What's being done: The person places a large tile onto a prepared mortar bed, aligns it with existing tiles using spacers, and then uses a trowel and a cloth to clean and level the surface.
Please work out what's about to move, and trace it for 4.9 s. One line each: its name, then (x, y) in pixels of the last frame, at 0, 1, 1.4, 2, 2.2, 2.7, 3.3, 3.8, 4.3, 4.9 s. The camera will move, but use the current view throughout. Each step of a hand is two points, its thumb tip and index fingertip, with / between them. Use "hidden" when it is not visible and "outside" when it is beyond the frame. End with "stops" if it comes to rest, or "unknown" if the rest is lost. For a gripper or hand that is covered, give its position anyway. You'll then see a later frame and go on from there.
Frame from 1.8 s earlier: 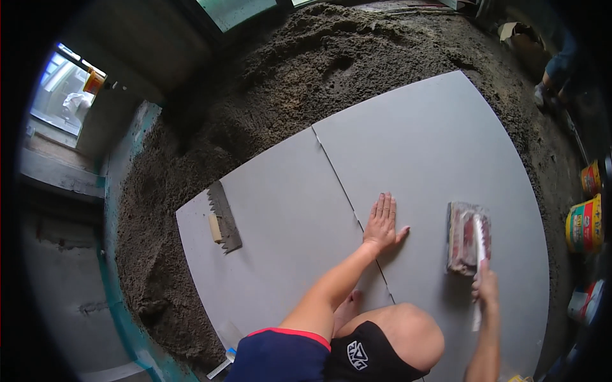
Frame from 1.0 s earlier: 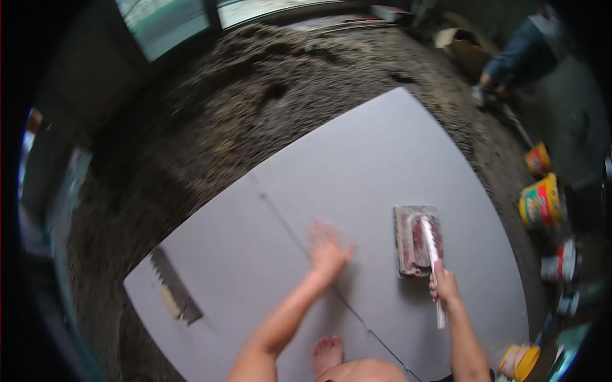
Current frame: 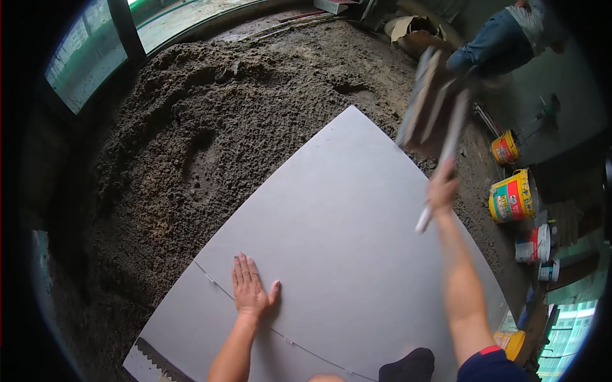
rubber tile beater with white handle: (438, 115) (391, 136) (310, 218) (319, 212) (341, 276) (343, 281) (345, 277) (386, 321) (393, 314) (367, 330)
right hand: (443, 158)/(432, 180) (415, 217)/(409, 240) (359, 245)/(368, 269) (349, 277)/(357, 288) (363, 299)/(373, 306) (368, 301)/(377, 308) (368, 298)/(372, 311) (404, 340)/(408, 342) (411, 353)/(408, 349) (399, 358)/(401, 357)

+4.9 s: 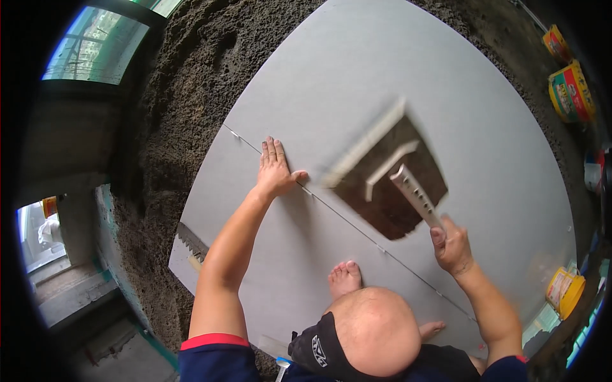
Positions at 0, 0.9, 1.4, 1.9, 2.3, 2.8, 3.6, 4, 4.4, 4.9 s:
rubber tile beater with white handle: (394, 178) (480, 266) (521, 255) (522, 289) (518, 304) (512, 309) (574, 232) (607, 204) (566, 218) (555, 231)
left hand: (308, 171)/(283, 142) (360, 219)/(369, 164) (435, 259)/(447, 204) (431, 259)/(450, 206) (429, 260)/(450, 208) (429, 261)/(454, 213) (464, 235)/(480, 200) (470, 239)/(486, 206) stops
right hand: (435, 228)/(442, 232) (483, 289)/(477, 292) (512, 276)/(493, 280) (517, 299)/(499, 306) (512, 315)/(498, 318) (506, 321)/(493, 323) (566, 248)/(557, 243) (596, 226)/(584, 226) (568, 224)/(557, 231) (553, 240)/(539, 248)

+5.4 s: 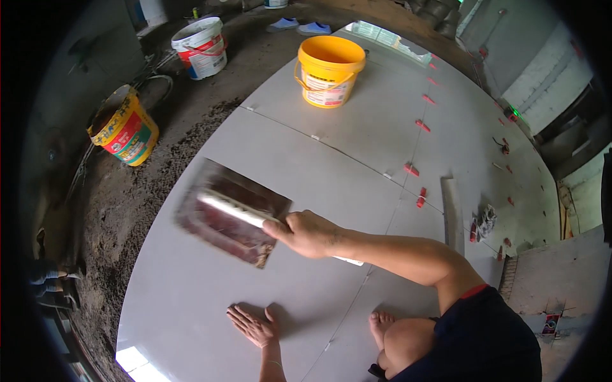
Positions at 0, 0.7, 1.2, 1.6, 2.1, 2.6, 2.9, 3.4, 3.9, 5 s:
rubber tile beater with white handle: (236, 213) (284, 196) (305, 216) (319, 224) (182, 195) (166, 339) (238, 317) (73, 278) (95, 328) (128, 361)
right hand: (271, 225)/(291, 238) (336, 221)/(344, 229) (335, 230)/(349, 244) (348, 232)/(361, 242) (215, 231)/(226, 225) (196, 350)/(222, 343) (255, 322)/(276, 311) (108, 311)/(134, 312) (97, 333)/(117, 331) (119, 360)/(133, 358)

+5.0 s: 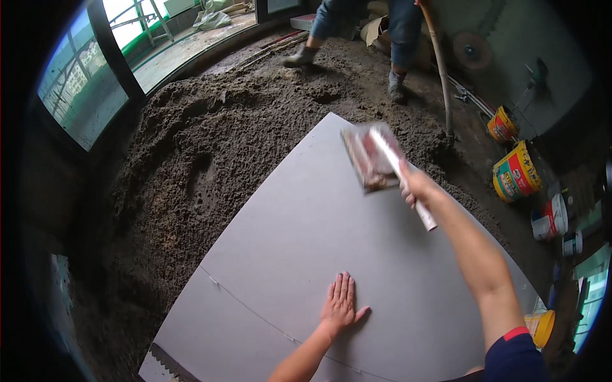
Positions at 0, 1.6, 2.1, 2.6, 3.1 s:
rubber tile beater with white handle: (378, 159) (370, 296) (304, 273) (427, 233) (476, 345)
right hand: (402, 159)/(405, 186) (397, 315)/(404, 328) (328, 293)/(342, 300) (448, 291)/(439, 307) (484, 362)/(479, 365)

